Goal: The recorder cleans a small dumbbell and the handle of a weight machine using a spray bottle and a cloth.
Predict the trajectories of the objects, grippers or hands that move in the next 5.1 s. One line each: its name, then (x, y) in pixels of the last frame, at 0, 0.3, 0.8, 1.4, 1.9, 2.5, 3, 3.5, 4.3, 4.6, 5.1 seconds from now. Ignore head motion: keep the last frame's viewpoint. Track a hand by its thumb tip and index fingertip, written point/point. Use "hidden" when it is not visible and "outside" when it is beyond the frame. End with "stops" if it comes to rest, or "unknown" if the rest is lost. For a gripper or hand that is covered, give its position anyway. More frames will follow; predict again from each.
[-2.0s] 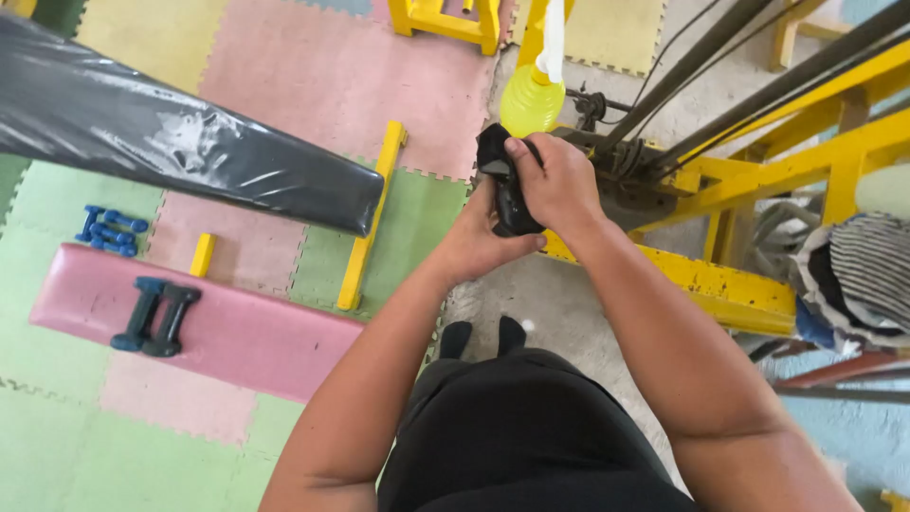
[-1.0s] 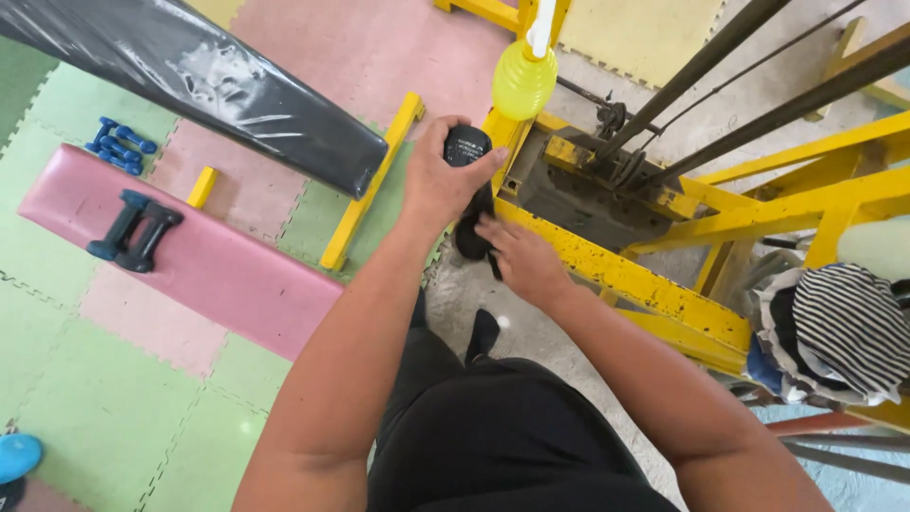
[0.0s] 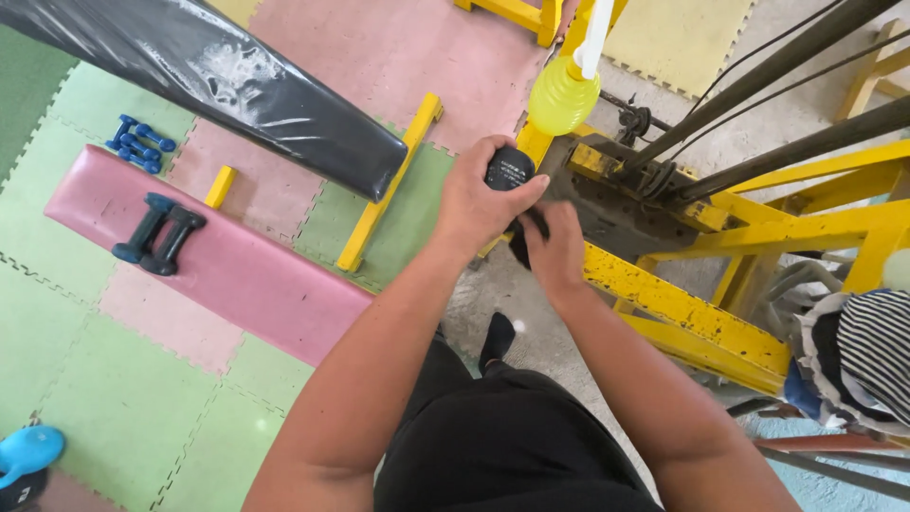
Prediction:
small black dumbbell: (510, 174) (523, 185) (518, 182) (527, 176) (526, 200) (517, 209) (519, 255) (515, 246) (513, 280) (526, 243) (538, 219)
black cloth: (526, 239) (556, 261) (538, 220) (528, 273) (535, 245) (528, 199) (532, 232) (536, 266) (525, 249) (532, 268) (524, 270)
left hand: (543, 184)/(511, 147) (546, 217)/(545, 132) (539, 207)/(528, 160) (554, 200)/(525, 143) (540, 230)/(520, 173) (524, 230)/(530, 191) (513, 276)/(544, 243) (516, 267)/(535, 231) (502, 319)/(515, 285) (492, 273)/(481, 230) (558, 265)/(527, 157)
right hand: (524, 221)/(534, 210) (553, 245)/(566, 235) (523, 188)/(529, 174) (527, 263)/(539, 250) (537, 224)/(545, 208) (515, 203)/(516, 190) (487, 212)/(482, 210) (530, 240)/(527, 226) (531, 255)/(515, 244) (567, 242)/(541, 227) (563, 212)/(554, 196)

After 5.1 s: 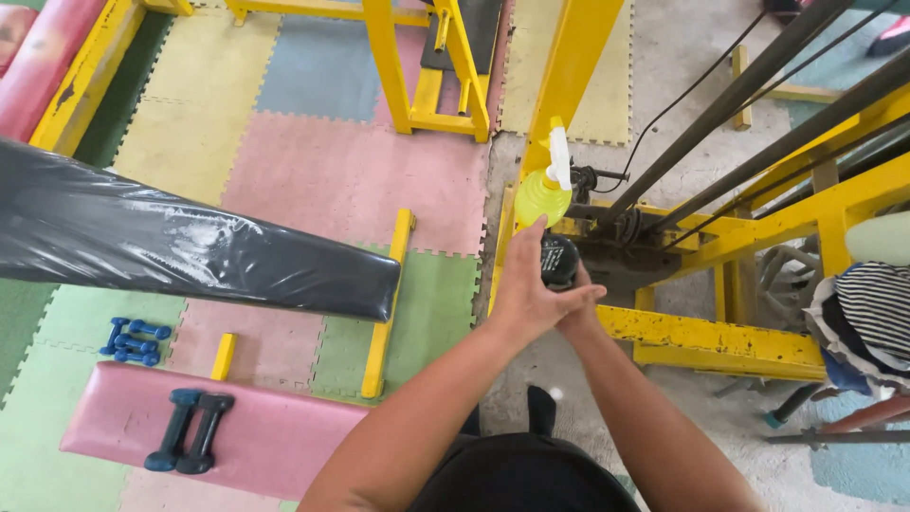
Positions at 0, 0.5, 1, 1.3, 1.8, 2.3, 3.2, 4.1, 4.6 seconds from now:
small black dumbbell: (557, 265) (559, 277) (564, 260) (537, 272) (538, 257) (531, 262) (504, 255) (508, 258) (531, 249)
black cloth: (554, 313) (545, 318) (593, 312) (545, 255) (540, 199) (545, 228) (523, 303) (553, 300) (546, 236)
left hand: (597, 297)/(539, 217) (569, 304)/(583, 255) (582, 293)/(554, 207) (568, 280)/(560, 240) (565, 279)/(542, 246) (566, 285)/(548, 245) (526, 251)/(499, 227) (517, 240)/(492, 229) (560, 252)/(528, 231)
right hand: (571, 252)/(556, 241) (535, 311)/(532, 281) (581, 317)/(582, 295) (540, 273)/(542, 223) (537, 207)/(547, 200) (543, 233)/(549, 215) (521, 309)/(531, 266) (544, 296)/(532, 272) (543, 276)/(544, 239)

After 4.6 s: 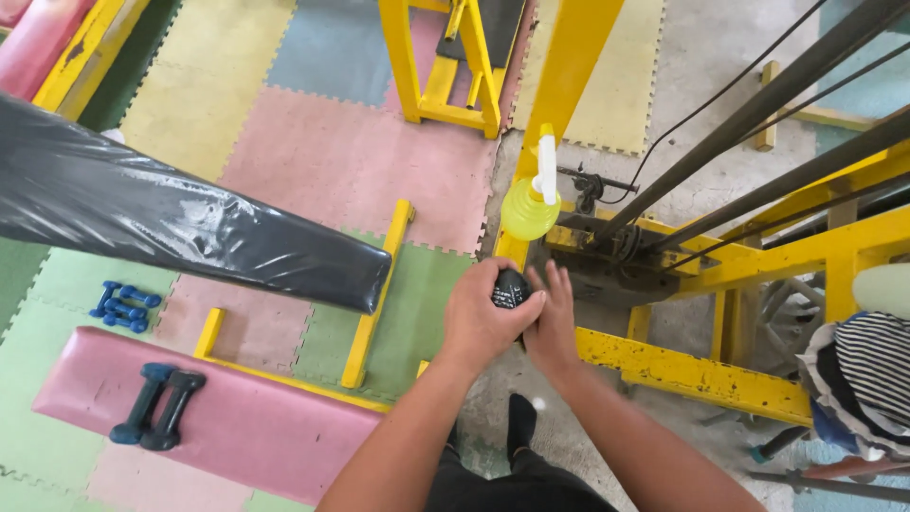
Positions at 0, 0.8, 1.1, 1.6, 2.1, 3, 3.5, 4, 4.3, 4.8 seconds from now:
small black dumbbell: (510, 290) (505, 317) (522, 323) (524, 327) (532, 321) (518, 307) (514, 306) (544, 309) (535, 314) (519, 415)
black cloth: (536, 267) (491, 281) (544, 390) (558, 378) (572, 366) (528, 308) (541, 299) (600, 354) (649, 339) (649, 339)
left hand: (540, 298)/(510, 270) (530, 329)/(511, 291) (539, 335)/(525, 282) (547, 367)/(550, 316) (548, 353)/(546, 286) (551, 334)/(486, 239) (544, 329)/(483, 248) (573, 328)/(532, 275) (562, 340)/(520, 304) (535, 448)/(500, 419)
right hand: (528, 309)/(532, 271) (517, 266)/(497, 277) (534, 362)/(535, 332) (525, 285)/(513, 283) (568, 307)/(555, 304) (554, 298)/(545, 283) (559, 271)/(555, 252) (528, 313)/(519, 271) (533, 295)/(513, 284) (546, 400)/(522, 391)

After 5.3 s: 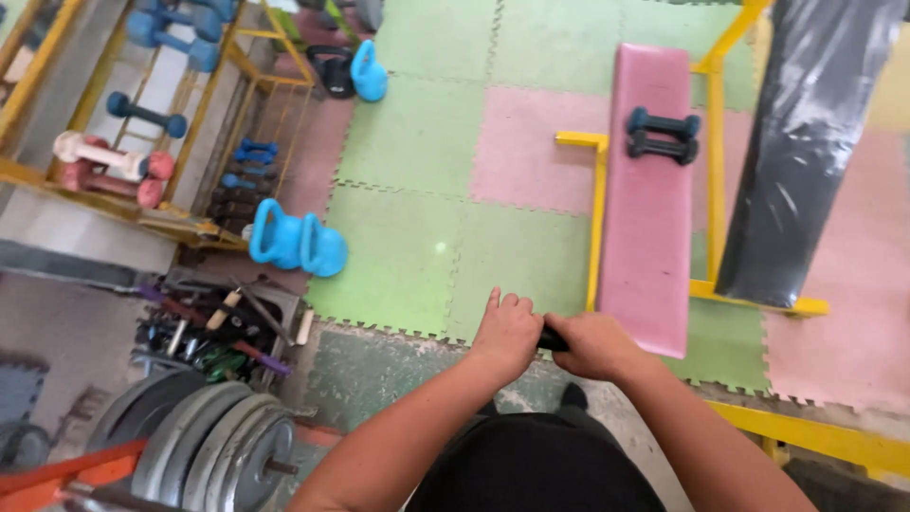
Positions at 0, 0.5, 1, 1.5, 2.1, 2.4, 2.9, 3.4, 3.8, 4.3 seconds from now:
small black dumbbell: (550, 338) (470, 245) (421, 165) (362, 112) (335, 39) outside outside outside outside outside
left hand: (529, 341)/(530, 329) (461, 265)/(454, 247) (418, 186)/(407, 172) (361, 133)/(350, 121) (328, 58)/(324, 45) (326, 16)/(319, 4) outside outside outside outside
right hand: (559, 356)/(554, 328) (484, 257)/(474, 245) (434, 166)/(423, 164) (373, 112)/(364, 107) (341, 40)/(337, 36) outside outside outside outside outside

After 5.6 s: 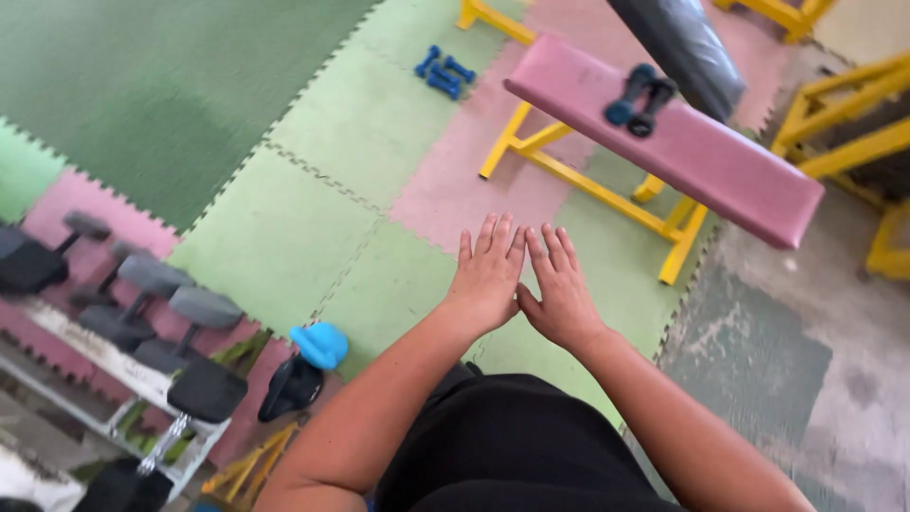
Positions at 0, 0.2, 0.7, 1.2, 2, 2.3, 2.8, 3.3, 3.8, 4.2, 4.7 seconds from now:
small black dumbbell: (651, 107) (651, 107) (651, 107) (651, 107) (575, 123) (569, 135) (603, 187) (696, 242) (859, 323) outside outside
left hand: (510, 293)/(519, 228) (548, 310)/(566, 243) (581, 280)/(600, 219) (584, 222)/(593, 181) (559, 188)/(545, 166) (553, 198)/(540, 185) (572, 232)/(576, 223) (643, 277)/(645, 268) (771, 333)/(775, 324) (852, 308)/(855, 298) outside
right hand: (520, 289)/(531, 231) (555, 298)/(578, 246) (591, 262)/(613, 219) (592, 209)/(604, 178) (560, 167)/(551, 155) (547, 170)/(544, 169) (588, 231)/(590, 221) (664, 284)/(668, 275) (807, 351)/(816, 345) (885, 329)/(892, 314) outside

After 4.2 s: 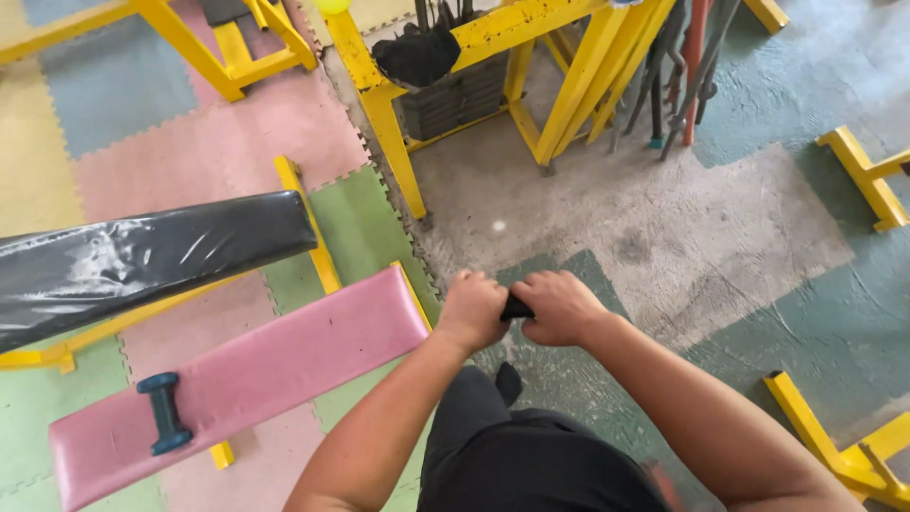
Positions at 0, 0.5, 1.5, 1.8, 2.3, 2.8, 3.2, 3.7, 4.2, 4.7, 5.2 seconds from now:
black cloth: (417, 55) (417, 55) outside (409, 38) (385, 65) (381, 77) (398, 56) (405, 59) (405, 52) (405, 70) (399, 78)
small black dumbbell: (516, 306) (462, 166) (440, 86) (430, 94) (421, 91) (419, 93) (422, 96) (426, 97) stops
left hand: (506, 317)/(500, 307) (458, 194)/(440, 181) (438, 127)/(424, 117) (431, 136)/(411, 100) (403, 154)/(388, 114) (405, 148)/(388, 112) (406, 152)/(392, 115) (410, 151)/(397, 115) (409, 149)/(391, 108) (409, 153)/(390, 117) (409, 151)/(394, 116)
right hand: (530, 328)/(525, 304) (540, 146)/(545, 109) (515, 43)/(520, 27) (444, 121)/(433, 87) (424, 128)/(410, 98) (414, 137)/(407, 105) (427, 154)/(409, 99) (433, 158)/(415, 104) (434, 155)/(415, 103) (431, 145)/(410, 96) (430, 143)/(411, 94)

